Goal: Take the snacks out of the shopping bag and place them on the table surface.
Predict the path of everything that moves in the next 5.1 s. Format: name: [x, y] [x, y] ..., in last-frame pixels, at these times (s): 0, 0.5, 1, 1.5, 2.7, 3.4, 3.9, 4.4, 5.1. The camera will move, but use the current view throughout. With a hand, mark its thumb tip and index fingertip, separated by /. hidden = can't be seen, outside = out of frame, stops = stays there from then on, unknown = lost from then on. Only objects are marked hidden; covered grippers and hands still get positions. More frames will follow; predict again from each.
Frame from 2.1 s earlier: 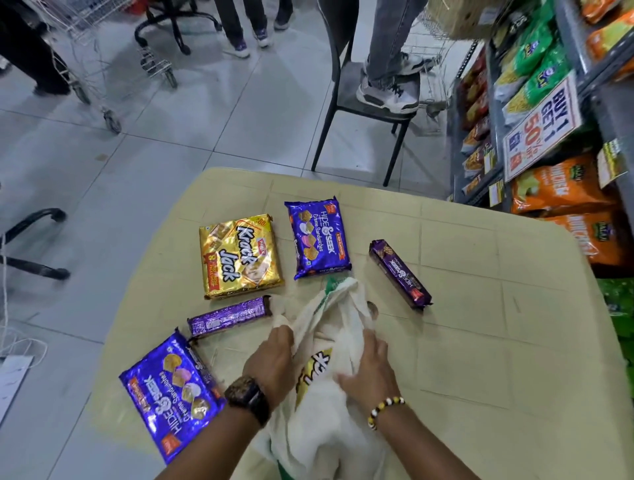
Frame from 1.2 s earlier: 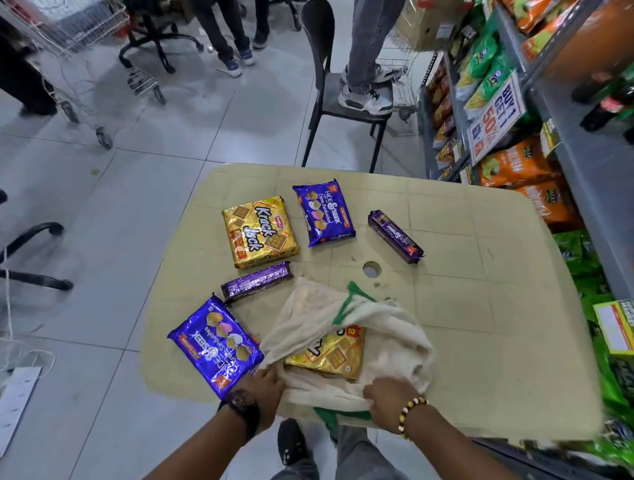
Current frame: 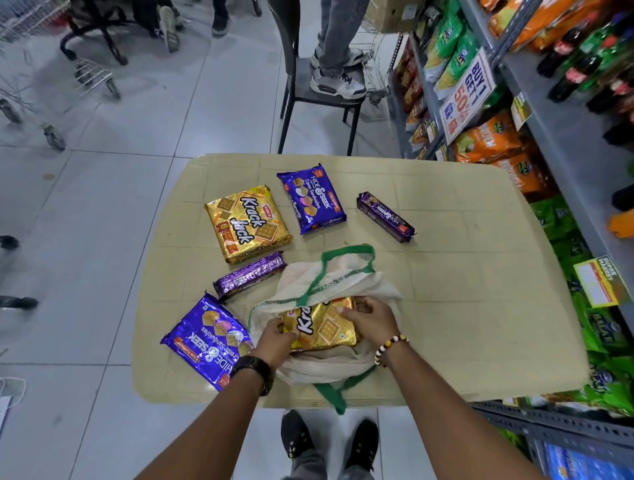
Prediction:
cream cloth bag with green handles: [332, 317] [332, 317] [332, 317] [332, 317] [332, 317] [368, 325] [369, 290] stops
gold Krack Jack biscuit pack: [319, 325] [331, 335] [355, 351] [333, 359] [468, 296] [483, 292] stops
blue Hide & Seek creme sandwich pack: [210, 339] [210, 339] [210, 339] [210, 339] [210, 339] [210, 339] [210, 339] [224, 342] [227, 351]
left hand: [297, 337]/[291, 328] [308, 328]/[298, 334] [339, 358]/[337, 362] [342, 360]/[343, 367] [470, 292]/[449, 274] [319, 339]/[304, 330] [345, 290]/[347, 271] [193, 324]/[185, 310] [199, 346]/[194, 341]
right hand: [337, 311]/[345, 308] [370, 329]/[370, 332] [417, 374]/[404, 367] [437, 387]/[408, 382] [521, 300]/[518, 287] [392, 329]/[391, 301] [402, 295]/[406, 273] [297, 305]/[292, 293] [250, 363]/[247, 351]

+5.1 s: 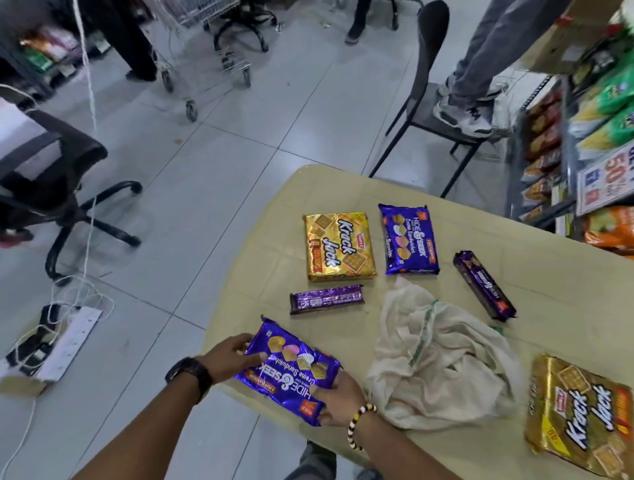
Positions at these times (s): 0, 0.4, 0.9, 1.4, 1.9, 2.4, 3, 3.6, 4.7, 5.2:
gold Krack Jack biscuit pack: [339, 245] [339, 245] [339, 245] [339, 245] [339, 245] [339, 245] [339, 245] [339, 245] [340, 244] [381, 214]
blue Hide & Seek creme sandwich pack: [289, 369] [373, 287] [422, 231] [416, 236] stops
slim purple Hide & Seek pack: [484, 285] [484, 285] [484, 285] [484, 285] [491, 286] [494, 286] [379, 265] [330, 292] stops
left hand: [268, 356]/[263, 347] [358, 264]/[349, 251] [418, 200]/[415, 195] [412, 207]/[409, 198] [482, 260]/[487, 245] [470, 257]/[477, 253] [346, 275]/[352, 248] [303, 311]/[300, 290] [324, 249]/[313, 242] [359, 221]/[348, 204]
right hand: [308, 392]/[308, 378] [398, 320]/[401, 322] [435, 259]/[434, 259] [432, 263]/[429, 263] [517, 311]/[529, 312] [510, 313]/[519, 299] [412, 289]/[420, 264] [370, 301]/[363, 280] [361, 248]/[366, 242] [410, 222]/[419, 212]

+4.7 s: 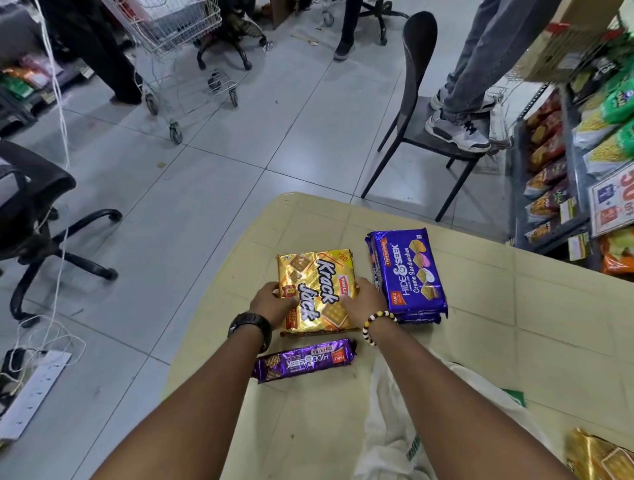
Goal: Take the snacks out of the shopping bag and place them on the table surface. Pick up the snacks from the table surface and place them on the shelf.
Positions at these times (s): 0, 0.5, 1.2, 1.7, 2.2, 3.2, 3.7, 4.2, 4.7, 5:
gold Krack Jack biscuit pack: [317, 290] [359, 264] outside outside outside outside outside hidden hidden hidden
left hand: [298, 299]/[286, 288] [330, 276]/[317, 252] outside/[617, 462] outside outside outside outside unknown
right hand: [342, 295]/[349, 287] [396, 273]/[407, 258] outside outside outside outside outside unknown

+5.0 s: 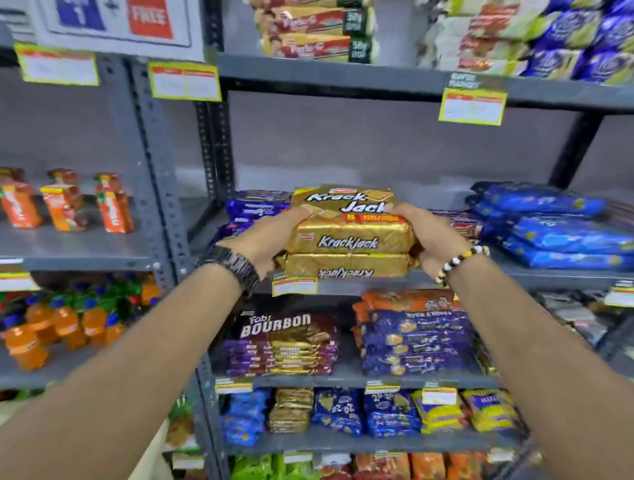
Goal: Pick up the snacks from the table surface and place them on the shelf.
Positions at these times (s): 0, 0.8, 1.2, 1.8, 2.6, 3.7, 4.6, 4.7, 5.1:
gold Krack Jack biscuit pack: [347, 265] [366, 242] [375, 241] stops
gold Krack Jack biscuit pack: [347, 220] [366, 206] [361, 208] stops
blue Hide & Seek creme sandwich pack: outside outside outside outside outside outside [254, 201] [257, 201] [255, 207]
blue Hide & Seek creme sandwich pack: outside outside outside outside outside outside [258, 231] [258, 230] [259, 237]
left hand: [319, 203]/[320, 220] [341, 191]/[331, 210] [267, 254]/[246, 235] outside outside outside [235, 183]/[219, 204] [236, 185]/[224, 203] [224, 189]/[217, 210]
right hand: [383, 205]/[380, 216] [391, 199]/[400, 207] [320, 213]/[315, 199] outside outside outside [277, 189]/[285, 204] [278, 190]/[282, 206] [278, 199]/[282, 218]

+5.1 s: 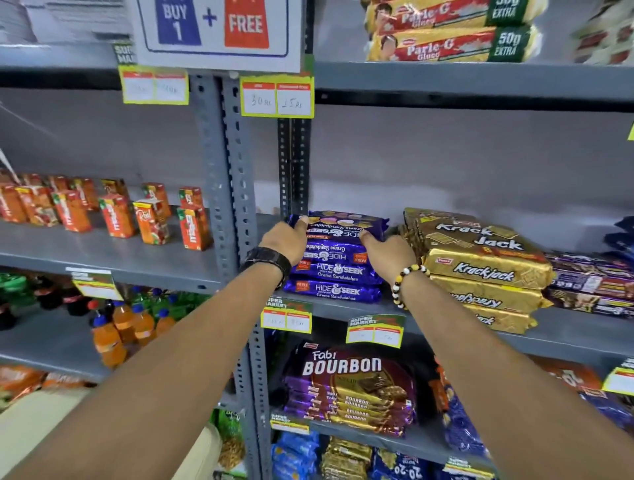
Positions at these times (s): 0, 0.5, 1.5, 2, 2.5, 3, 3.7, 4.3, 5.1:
slim purple Hide & Seek pack: hidden hidden hidden hidden hidden outside outside [620, 290] [626, 291]
slim purple Hide & Seek pack: outside outside outside outside outside outside [622, 318] [617, 309] [633, 311]
left hand: [303, 215]/[291, 236] [271, 272]/[244, 240] unknown
right hand: [363, 231]/[365, 253] [314, 268]/[328, 227] outside outside outside [28, 394]/[75, 402] outside outside outside

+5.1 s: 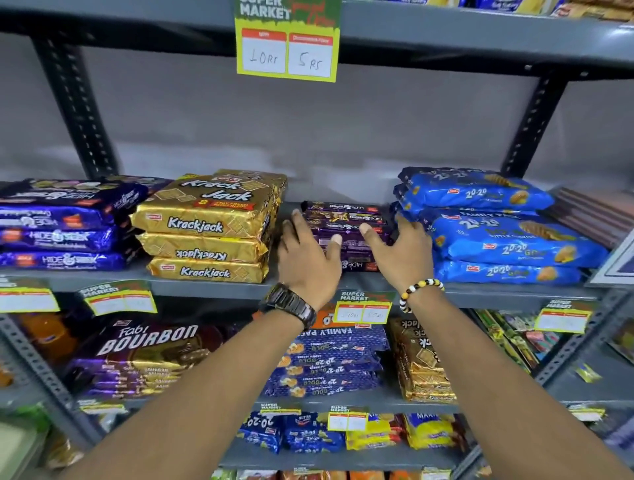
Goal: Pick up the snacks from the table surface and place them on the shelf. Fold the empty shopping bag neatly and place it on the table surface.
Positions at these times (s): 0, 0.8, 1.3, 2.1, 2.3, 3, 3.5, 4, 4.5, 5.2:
left hand: [335, 236]/[292, 210] outside unknown
right hand: [364, 226]/[392, 221] outside outside outside outside outside outside outside outside outside

